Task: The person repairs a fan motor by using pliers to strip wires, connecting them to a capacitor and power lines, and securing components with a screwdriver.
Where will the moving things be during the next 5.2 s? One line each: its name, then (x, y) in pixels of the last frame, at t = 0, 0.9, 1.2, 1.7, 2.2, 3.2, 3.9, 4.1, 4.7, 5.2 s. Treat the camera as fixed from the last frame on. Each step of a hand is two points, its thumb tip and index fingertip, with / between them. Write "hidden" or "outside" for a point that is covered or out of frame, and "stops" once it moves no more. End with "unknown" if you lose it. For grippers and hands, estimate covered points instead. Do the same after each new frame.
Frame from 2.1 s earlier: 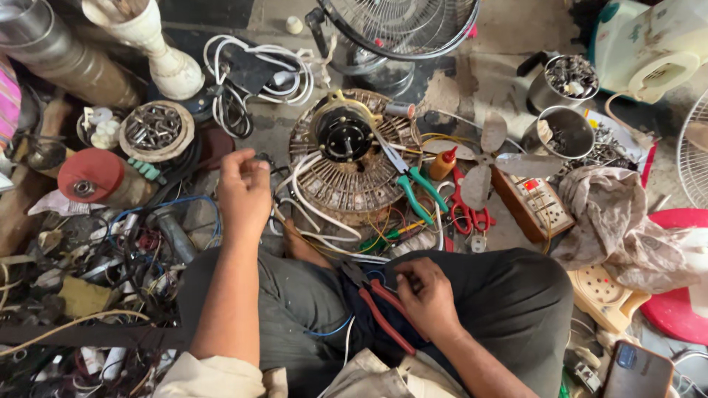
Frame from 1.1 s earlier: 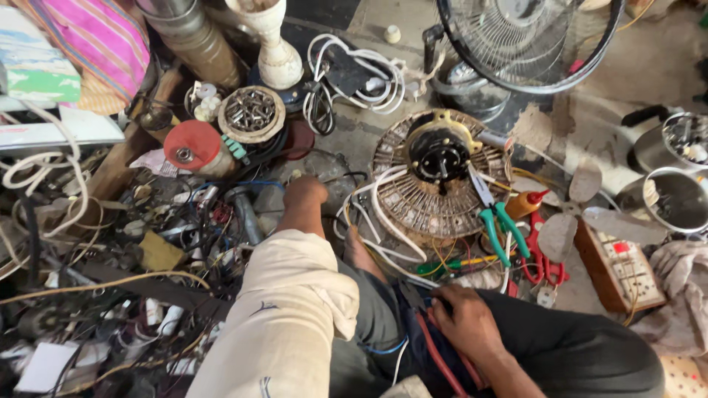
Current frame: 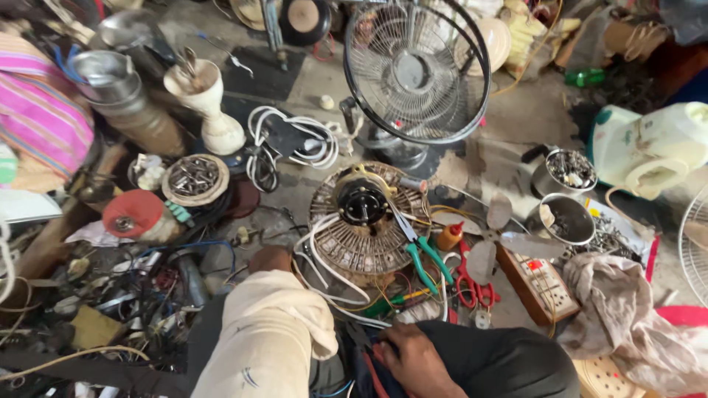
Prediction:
four-blade metal fan propeller: (492, 235) (492, 235) (492, 235) (499, 227) (525, 201) (561, 184) stops
wooden socket board with red light: (539, 285) (539, 285) (539, 285) (539, 285) (539, 285) (549, 256) (535, 247) (531, 261) stops
black test lead with yellow tip: hidden hidden (286, 185) (265, 178) (251, 187) (248, 175) (253, 173) (259, 171) (256, 171) (251, 197)
black test lead with yellow tip: hidden hidden (302, 204) (285, 194) (271, 203) (258, 190) (267, 184) (273, 183) (270, 181) (301, 205)
left hand: (300, 224)/(296, 233) (256, 217)/(258, 225) (277, 206)/(284, 210) (261, 206)/(270, 215) (244, 217)/(258, 225) (233, 195)/(246, 207) (245, 193)/(256, 202) (252, 191)/(261, 199) (250, 191)/(261, 202) (282, 239)/(283, 246)
right hand: (384, 349)/(385, 339) (276, 286)/(280, 282) (292, 302)/(293, 291) (555, 247)/(560, 252) (598, 234)/(593, 238) (503, 226)/(512, 211) (537, 269)/(527, 272) (590, 249)/(606, 250) (533, 239)/(534, 232) (442, 272)/(438, 265)

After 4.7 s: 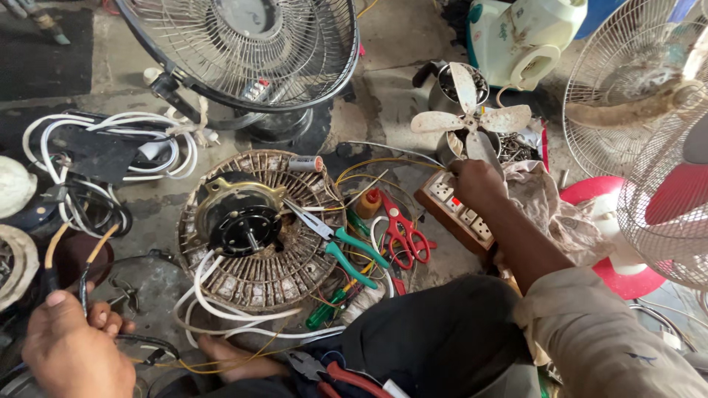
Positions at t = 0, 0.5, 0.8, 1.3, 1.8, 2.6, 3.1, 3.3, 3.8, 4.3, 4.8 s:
black test lead with yellow tip: (51, 260) (32, 342) (276, 319) (315, 280) (320, 264) (320, 261) (321, 262) (330, 264) (328, 261) stops
black test lead with yellow tip: (88, 261) (141, 301) (319, 317) (398, 214) (374, 221) (392, 213) (392, 214) (385, 219) (378, 224) (377, 224) (393, 217)
left hand: (58, 295)/(89, 298) (131, 373)/(142, 373) (296, 367)/(292, 352) (313, 312)/(304, 294) (323, 285)/(312, 270) (322, 284)/(312, 270) (324, 286)/(314, 270) (331, 287)/(322, 272) (330, 283)/(319, 268) stops
right hand: (449, 181)/(447, 172) (375, 280)/(367, 268) (314, 349)/(297, 347) (404, 219)/(394, 225) (390, 230)/(384, 241) (404, 221)/(393, 225) (403, 223)/(394, 225) (399, 226)/(389, 228) (392, 230)/(384, 235) (392, 228)/(384, 234) (405, 224)/(395, 227)

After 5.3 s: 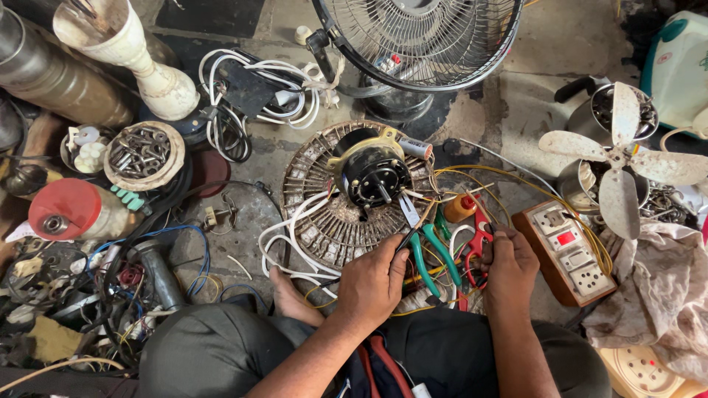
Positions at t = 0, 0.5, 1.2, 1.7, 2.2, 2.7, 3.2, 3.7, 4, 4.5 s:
wooden socket board with red light: (566, 253) (566, 253) (566, 253) (566, 253) (566, 253) (566, 253) (566, 253) (566, 253) (566, 253) (554, 231)
black test lead with yellow tip: (412, 232) (409, 231) (408, 231) (409, 231) (409, 233) (409, 233) (337, 228) (386, 280) (319, 257) (206, 220)
black test lead with yellow tip: (490, 221) (473, 220) (472, 220) (472, 222) (472, 223) (473, 223) (473, 224) (431, 308) (354, 278) (229, 230)
left hand: (406, 253)/(401, 237) (404, 252)/(398, 236) (404, 252)/(398, 236) (404, 253)/(399, 237) (404, 254)/(399, 237) (403, 256)/(399, 240) (337, 262)/(334, 245) (394, 318)/(399, 319) (375, 316)/(401, 320) (225, 245)/(247, 239)
right hand: (503, 233)/(490, 231) (491, 232)/(484, 239) (487, 235)/(481, 236) (487, 235)/(480, 236) (487, 234)/(480, 237) (487, 235)/(480, 237) (488, 237)/(480, 240) (448, 311)/(455, 306) (418, 344)/(418, 335) (562, 230)/(585, 211)

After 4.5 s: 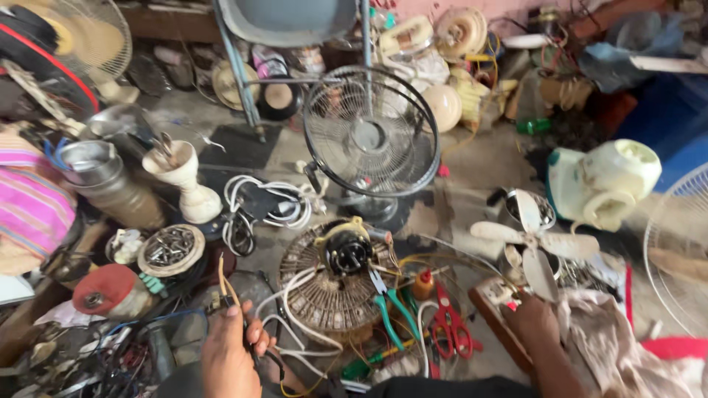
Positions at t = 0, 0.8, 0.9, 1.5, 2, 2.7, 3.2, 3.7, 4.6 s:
black fan motor with brass-coloured bracket: (346, 248) (346, 248) (346, 248) (346, 248) (346, 248) (358, 246) (303, 234) (338, 245) (334, 256)
black test lead with yellow tip: (225, 287) (205, 326) stops
black test lead with yellow tip: (237, 301) (234, 339) stops
white power cord: (292, 318) (292, 318) (292, 318) (292, 318) (292, 318) (292, 318) (333, 268) (339, 303) (299, 312)
left hand: (235, 309)/(251, 307) (159, 312)/(163, 311) (165, 302)/(160, 303) (319, 385)/(323, 391) (295, 251)/(286, 254) (371, 267)/(343, 243) (298, 237)/(295, 238) (342, 244)/(319, 244) (408, 371)/(395, 368)
right hand: (504, 308)/(518, 293) (539, 301)/(565, 296) (540, 314)/(576, 305) (506, 345)/(522, 324) (488, 339)/(499, 317) (417, 255)/(425, 251) (496, 256)/(495, 254) (551, 364)/(547, 357) (480, 306)/(484, 303)

